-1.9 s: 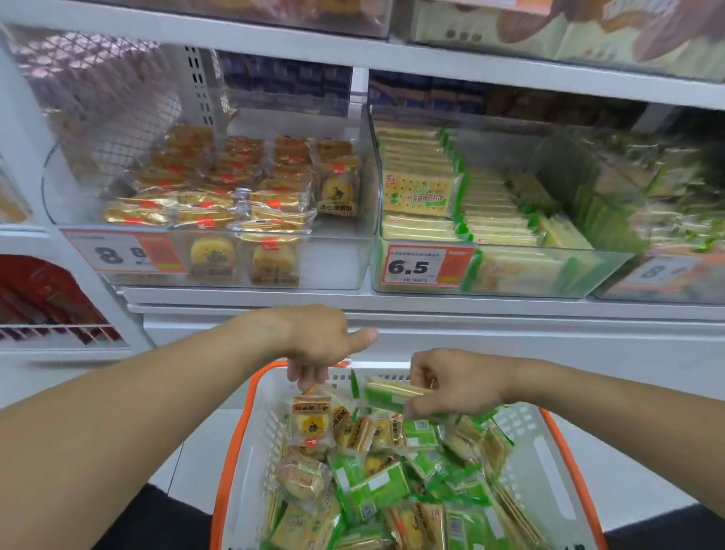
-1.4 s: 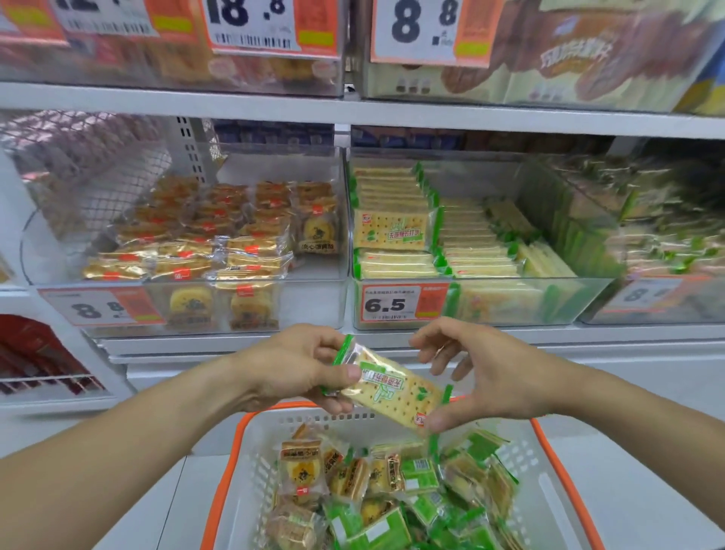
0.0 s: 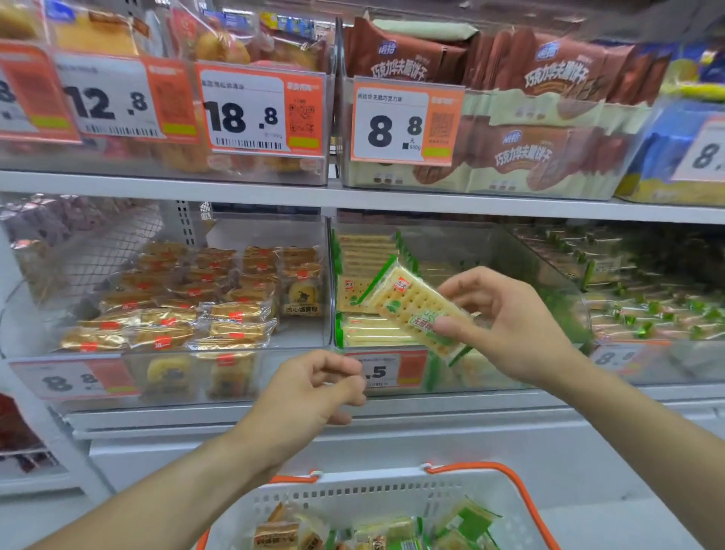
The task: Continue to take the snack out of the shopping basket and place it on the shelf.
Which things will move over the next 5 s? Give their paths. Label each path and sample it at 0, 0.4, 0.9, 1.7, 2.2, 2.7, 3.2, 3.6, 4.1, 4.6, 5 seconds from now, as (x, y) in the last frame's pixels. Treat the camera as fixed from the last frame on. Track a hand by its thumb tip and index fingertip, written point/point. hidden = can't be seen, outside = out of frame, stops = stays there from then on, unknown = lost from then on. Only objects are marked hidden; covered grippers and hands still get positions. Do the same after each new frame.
green-edged cracker packet: (416, 310) (379, 306) stops
clear-wrapped yellow pastry: hidden hidden hidden outside outside (369, 487) (373, 470) (369, 454) (372, 435) (375, 441) (377, 496)
left hand: (361, 380)/(359, 373) (346, 387)/(352, 380) (349, 389)/(357, 392) (321, 485)/(304, 495) (322, 488)/(304, 493) (348, 457)/(332, 491) (365, 439)/(354, 435) (365, 414)/(342, 414) (332, 394)/(330, 410) (344, 373)/(339, 389) (386, 419)/(380, 425)
right hand: (432, 328)/(439, 297) (391, 304)/(387, 284) (390, 284)/(397, 262) outside outside (402, 520)/(391, 498) (409, 454)/(409, 452) (409, 448)/(415, 431) (414, 436)/(424, 420) (424, 466)/(420, 433) outside/(406, 485)

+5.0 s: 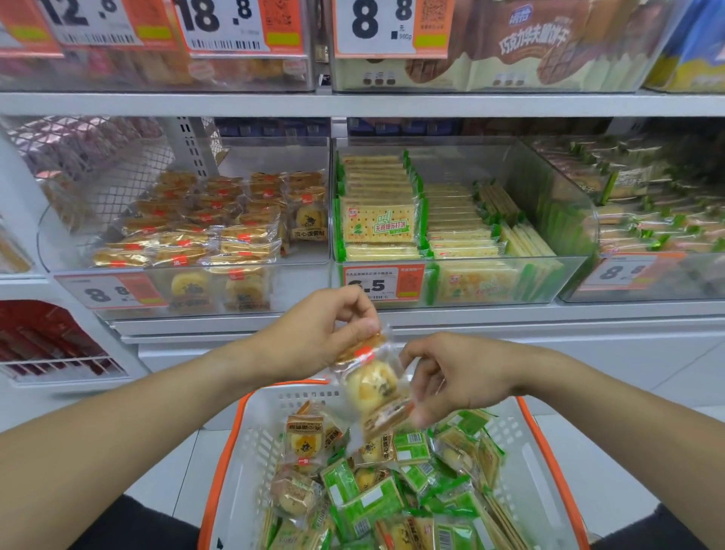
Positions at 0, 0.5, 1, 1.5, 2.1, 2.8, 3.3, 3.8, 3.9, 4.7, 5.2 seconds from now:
clear-wrapped yellow pastry: (373, 388) (375, 410) (384, 344) (312, 202) (319, 229) (306, 236) stops
green-edged cracker packet: (369, 507) (369, 507) (369, 507) (369, 507) (369, 507) (369, 507) (369, 507) (369, 507) (360, 510) (379, 442) (361, 365)
left hand: (378, 323)/(373, 328) (399, 342)/(385, 333) (378, 325)/(374, 327) (275, 250)/(266, 242) (279, 283)/(258, 247) (281, 280)/(261, 251) (318, 339)/(313, 346) (336, 387)/(307, 392) (341, 392)/(315, 392) (339, 391)/(327, 388) (344, 328)/(340, 379)
right hand: (412, 427)/(398, 379) (383, 365)/(383, 354) (377, 353)/(376, 310) (307, 201)/(300, 178) (305, 214)/(307, 204) (288, 207)/(295, 197) (355, 401)/(355, 404) (392, 502)/(390, 465) (382, 516)/(380, 474) (402, 418)/(401, 411) (379, 343)/(389, 344)

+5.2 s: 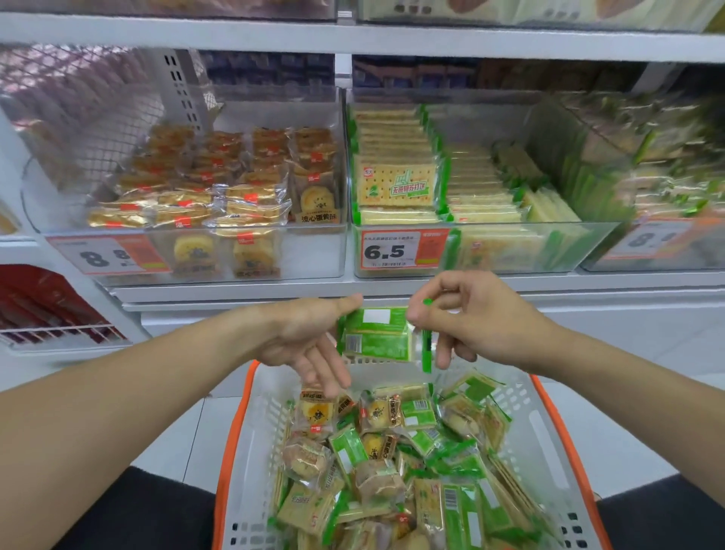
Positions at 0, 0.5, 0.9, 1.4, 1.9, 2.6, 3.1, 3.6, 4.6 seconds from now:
green-edged cracker packet: (383, 333) (411, 331) (425, 301) (424, 253) (436, 159) (402, 190) stops
green-edged cracker packet: (365, 513) (365, 513) (365, 513) (365, 513) (365, 513) (365, 513) (365, 513) (366, 474) (368, 377)
left hand: (362, 295)/(356, 347) (378, 326)/(382, 297) (384, 317)/(396, 267) (438, 320)/(434, 280) (375, 256)/(385, 263) (371, 278)/(382, 289) (346, 337)/(324, 354) (348, 348)/(319, 355) (361, 341)/(355, 339)
right hand: (404, 311)/(413, 312) (440, 336)/(420, 325) (453, 322)/(437, 295) (430, 289)/(445, 221) (450, 190)/(465, 158) (432, 173)/(449, 152) (369, 384)/(363, 383) (347, 525)/(351, 495) (368, 345)/(367, 341)

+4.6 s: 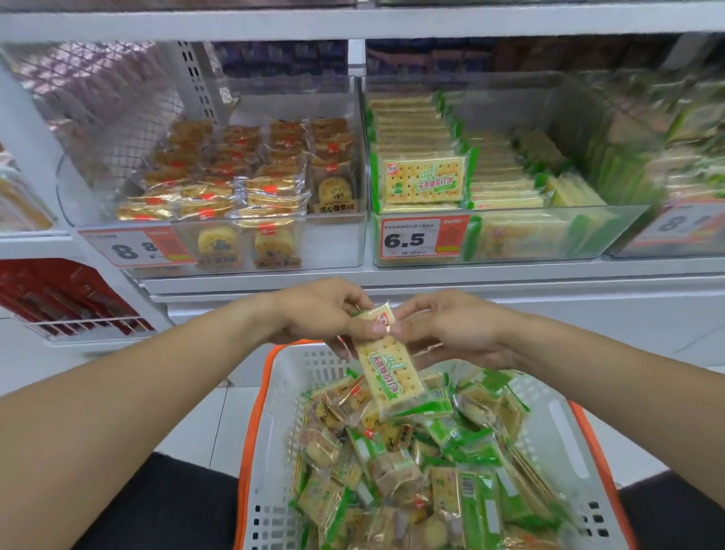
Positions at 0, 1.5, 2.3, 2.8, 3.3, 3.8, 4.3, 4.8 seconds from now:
green-edged cracker packet: (389, 365) (449, 144) (416, 184) (419, 188) stops
clear-wrapped yellow pastry: hidden (379, 412) (379, 412) (379, 412) (379, 412) (376, 413) (398, 432) (408, 308)
left hand: (382, 329)/(376, 328) (381, 228)/(380, 194) (370, 211)/(378, 225) (372, 230)/(375, 231) (340, 350)/(328, 350) (343, 344)/(327, 356) (354, 350)/(343, 356) (405, 287)/(388, 279)
right hand: (389, 333)/(387, 329) (469, 150)/(474, 115) (432, 160)/(427, 148) (414, 195)/(422, 162) (402, 315)/(396, 303) (387, 417)/(385, 380) (399, 414)/(423, 419) (434, 310)/(443, 313)

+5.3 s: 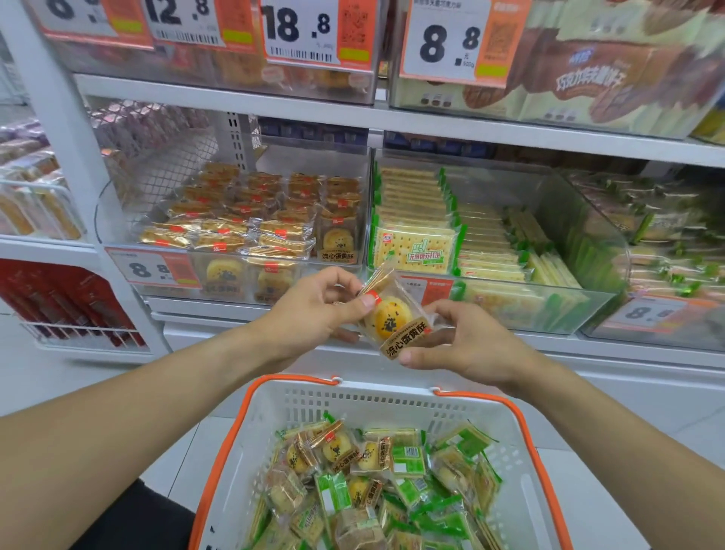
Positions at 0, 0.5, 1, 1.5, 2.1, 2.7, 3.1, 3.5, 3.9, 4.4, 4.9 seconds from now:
clear-wrapped yellow pastry: (393, 316) (394, 334) (361, 349) (377, 307) (326, 226) (328, 247) stops
green-edged cracker packet: (275, 549) (275, 549) (275, 549) (275, 549) (275, 549) (275, 549) (275, 549) (275, 549) outside (313, 471) (357, 402)
left hand: (374, 300)/(365, 298) (374, 320)/(371, 322) (374, 307)/(374, 306) (354, 230)/(361, 232) (310, 277)/(297, 238) (308, 279)/(297, 241) (326, 273)/(331, 280) (319, 344)/(310, 353) (333, 357)/(312, 355) (334, 376)/(312, 378) (361, 396)/(336, 399)
right hand: (399, 361)/(409, 327) (392, 347)/(399, 312) (368, 345)/(396, 338) (389, 317)/(409, 303) (332, 221)/(336, 199) (336, 231)/(335, 210) (375, 316)/(376, 311) (341, 534)/(348, 516) (265, 549)/(286, 543) (340, 452)/(343, 449) (389, 355)/(372, 355)

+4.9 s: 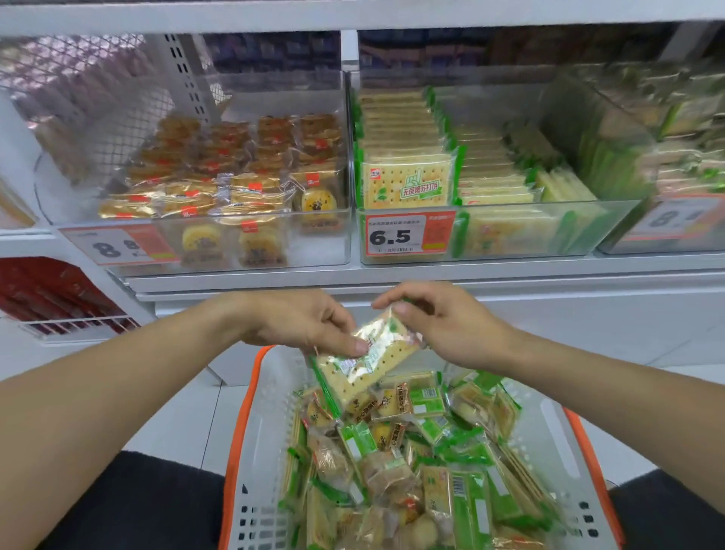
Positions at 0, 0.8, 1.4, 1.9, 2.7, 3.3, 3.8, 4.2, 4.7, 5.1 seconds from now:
green-edged cracker packet: (366, 356) (449, 139) (410, 178) (410, 183) (416, 181) stops
green-edged cracker packet: (410, 380) (410, 380) (410, 380) (410, 380) (410, 380) (397, 379) (409, 368) (392, 300) (394, 249) (407, 228)
left hand: (369, 349)/(344, 356) (397, 249)/(399, 245) (396, 281)/(410, 286) (380, 258)/(396, 265) (345, 300)/(358, 314) (375, 307)/(352, 333) (379, 325)/(350, 340) (390, 344)/(373, 311) (376, 257)/(411, 294) (363, 213)/(379, 227)
right hand: (394, 303)/(375, 306) (468, 172)/(484, 128) (431, 172)/(414, 152) (448, 171)/(418, 152) (420, 401)/(423, 394) (413, 381)/(418, 381) (433, 363)/(432, 339) (424, 304)/(424, 281) (413, 271)/(401, 254) (430, 271)/(425, 247)

